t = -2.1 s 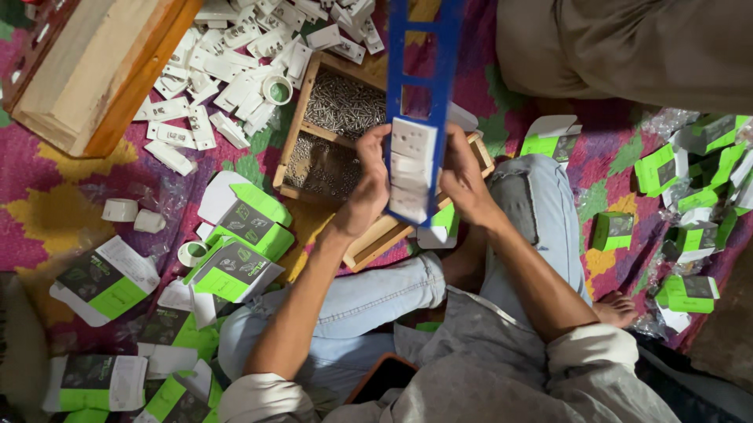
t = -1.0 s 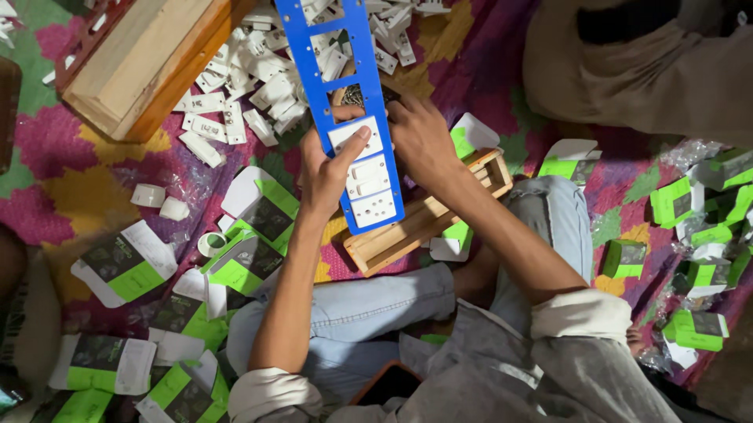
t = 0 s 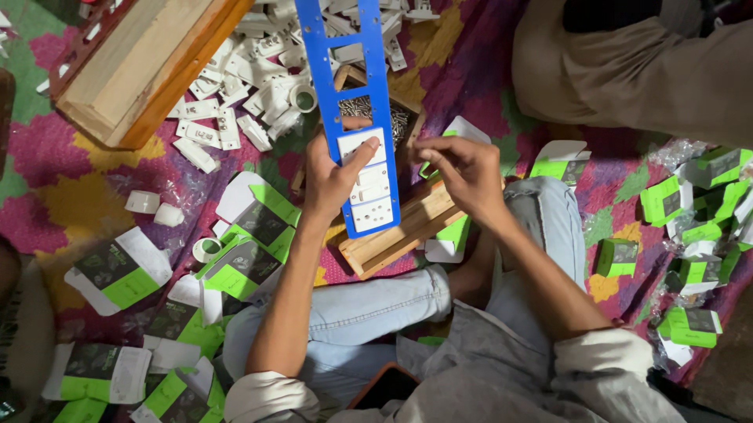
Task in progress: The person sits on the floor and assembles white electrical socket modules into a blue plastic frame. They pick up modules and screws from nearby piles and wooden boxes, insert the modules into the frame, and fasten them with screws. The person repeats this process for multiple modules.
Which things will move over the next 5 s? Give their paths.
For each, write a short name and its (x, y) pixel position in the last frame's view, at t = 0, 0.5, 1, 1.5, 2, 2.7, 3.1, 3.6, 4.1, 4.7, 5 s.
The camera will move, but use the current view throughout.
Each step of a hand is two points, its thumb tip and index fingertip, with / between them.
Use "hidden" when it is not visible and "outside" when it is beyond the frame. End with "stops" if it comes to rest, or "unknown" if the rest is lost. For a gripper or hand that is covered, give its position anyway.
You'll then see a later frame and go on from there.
blue plastic switchboard frame: (354, 112) (373, 122) (379, 124) (382, 124) (363, 119) (401, 174) (422, 132) (238, 107) (233, 110) (278, 98) (399, 135)
small metal screw: (412, 147) (397, 156) (397, 159) hidden hidden hidden hidden hidden hidden hidden hidden
left hand: (373, 142)/(368, 128) (389, 153)/(385, 140) (393, 158)/(390, 143) (395, 159)/(391, 144) (382, 148)/(373, 127) (426, 215)/(427, 160) (410, 183)/(382, 127) (212, 123)/(229, 89) (155, 119)/(226, 61) (223, 109)/(292, 71) (364, 132)/(408, 124)
right hand: (421, 153)/(415, 146) (402, 166)/(400, 155) (401, 165)/(409, 155) (402, 164)/(403, 162) (401, 163)/(401, 159) (458, 161)/(447, 154) (537, 85)/(513, 94) (356, 198)/(336, 182) (355, 192)/(343, 174) (362, 190)/(358, 173) (448, 175)/(453, 172)

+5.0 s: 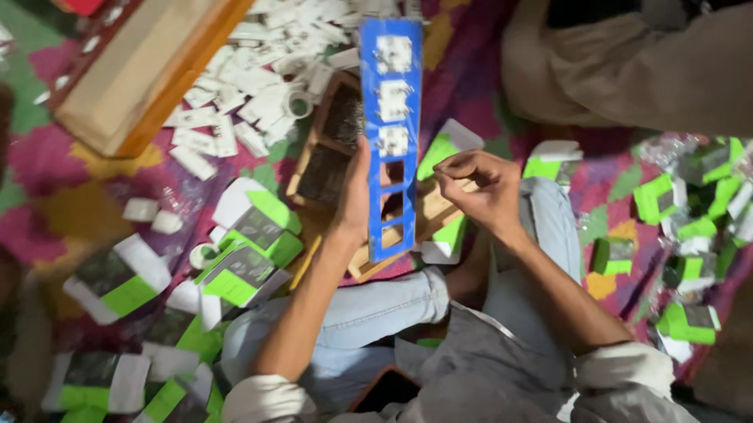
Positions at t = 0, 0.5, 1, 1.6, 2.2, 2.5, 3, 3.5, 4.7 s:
blue plastic switchboard frame: (392, 139) (405, 160) (401, 157) (406, 161) (400, 158) (389, 154) stops
small metal nut: (437, 170) (435, 163) (424, 160) (421, 161) hidden hidden hidden hidden hidden
left hand: (357, 136)/(400, 128) (371, 154)/(417, 153) (366, 150)/(416, 151) (373, 152)/(421, 153) (365, 151)/(417, 155) (352, 149)/(406, 147) stops
right hand: (441, 177)/(446, 174) (439, 170)/(447, 168) (429, 168)/(429, 152) (426, 165)/(434, 159) (421, 176)/(438, 164) (411, 195)/(412, 175) (413, 195)/(420, 150) (411, 194)/(420, 152) (409, 190)/(432, 170)

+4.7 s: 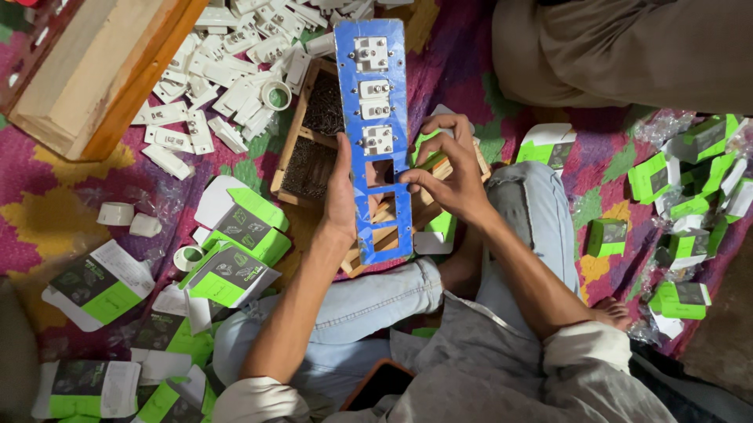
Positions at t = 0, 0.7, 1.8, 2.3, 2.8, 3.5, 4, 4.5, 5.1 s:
blue plastic switchboard frame: (376, 141) (383, 113) (171, 84) (213, 81) (216, 78) (184, 83) (167, 82) (218, 82) (261, 94)
narrow white switch module: hidden hidden hidden (374, 27) (374, 77) (376, 59) hidden hidden hidden
left hand: (335, 135)/(392, 129) (365, 148)/(333, 110) (166, 111)/(165, 76) (226, 101)/(203, 70) (220, 106)/(203, 75) (196, 107)/(172, 80) (179, 108)/(153, 79) (237, 105)/(223, 80) (279, 117)/(267, 84)
right hand: (398, 179)/(421, 158) (424, 166)/(417, 115) (374, 79)/(356, 51) (376, 14)/(384, 4) (385, 103)/(381, 104) (389, 70)/(391, 69) unknown

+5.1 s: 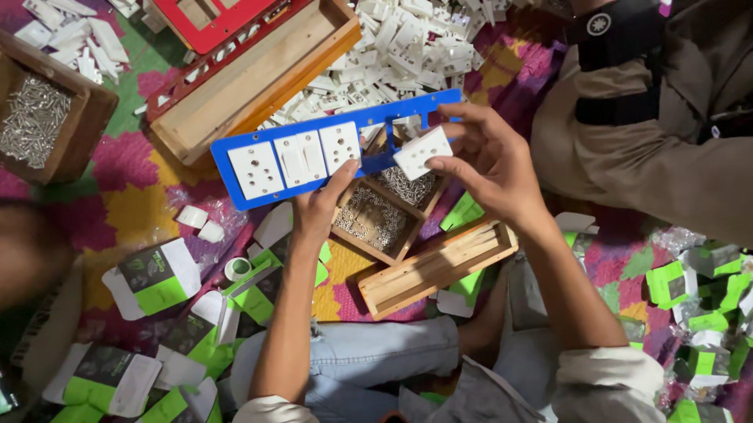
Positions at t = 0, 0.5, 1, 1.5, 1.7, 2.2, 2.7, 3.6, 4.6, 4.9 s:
blue plastic switchboard frame: (341, 147) (351, 155) (349, 157) (339, 157) (311, 155) (317, 164) (311, 165) (363, 189) (379, 200) (392, 189)
white socket module: (422, 153) (395, 152) (391, 159) (378, 162) (352, 151) (360, 164) (353, 166) (407, 196) (418, 205) (429, 206)
small metal screw: hidden hidden hidden hidden hidden hidden (403, 225) (413, 188) hidden hidden
left hand: (351, 167)/(347, 140) (362, 175)/(358, 152) (369, 184)/(362, 158) (369, 177)/(360, 155) (348, 164)/(334, 145) (354, 176)/(346, 163) (345, 178)/(332, 157) (398, 207)/(388, 190) (404, 215)/(407, 211) (418, 228)/(401, 193)
right hand: (438, 161)/(444, 112) (405, 151)/(399, 133) (399, 150)/(400, 126) (427, 152)/(430, 133) (483, 154)/(481, 154) (411, 201)/(406, 188) (415, 229)/(410, 220) (420, 201)/(424, 182) (425, 198)/(441, 178) (443, 189)/(445, 185)

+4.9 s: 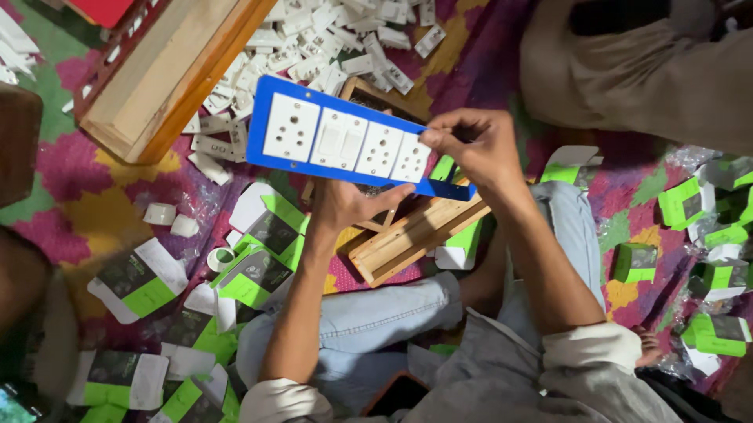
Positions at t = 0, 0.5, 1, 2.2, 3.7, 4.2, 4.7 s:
blue plastic switchboard frame: (367, 146) (438, 176) (326, 127) (289, 113) (410, 150) stops
white socket module: (411, 157) (455, 174) hidden (276, 84) (411, 148) stops
left hand: (401, 185)/(377, 149) (443, 202)/(454, 161) (352, 141)/(319, 89) (244, 115)/(294, 76) (380, 155)/(423, 166) stops
right hand: (424, 136)/(427, 131) (471, 146)/(474, 137) (653, 89)/(660, 63) (378, 196)/(363, 177) (442, 158)/(441, 145) (434, 152)/(437, 142) (433, 153)/(441, 144)

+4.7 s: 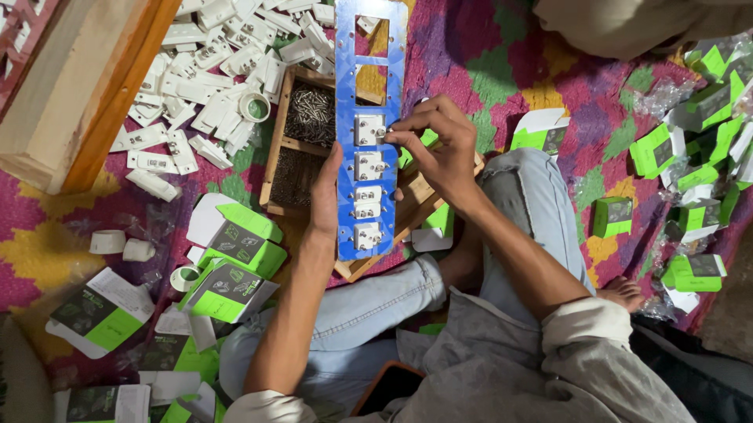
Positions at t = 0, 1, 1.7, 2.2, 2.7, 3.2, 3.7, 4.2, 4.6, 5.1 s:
blue plastic switchboard frame: (369, 129) (351, 123) (344, 118) (329, 131) (236, 123) (276, 123) (295, 122) (304, 125) (286, 120) (376, 138)
white socket module: (369, 129) (351, 121) (348, 118) (334, 136) (236, 123) (279, 126) (298, 128) (307, 132) (292, 125) (363, 131)
left hand: (333, 142)/(382, 147) (315, 138)/(372, 134) (314, 138)/(372, 122) (337, 139)/(327, 117) (241, 119)/(222, 98) (285, 123)/(265, 101) (305, 126)/(287, 107) (313, 130)/(299, 109) (295, 123)/(271, 99) (389, 193)/(372, 121)
right hand: (390, 134)/(397, 124) (380, 163)/(382, 138) (384, 151)/(387, 115) (367, 178)/(360, 131) (355, 144)/(341, 118) (339, 133)/(329, 121) (341, 134)/(337, 127) (337, 131)/(341, 131) (347, 169)/(337, 146) (430, 141)/(411, 122)

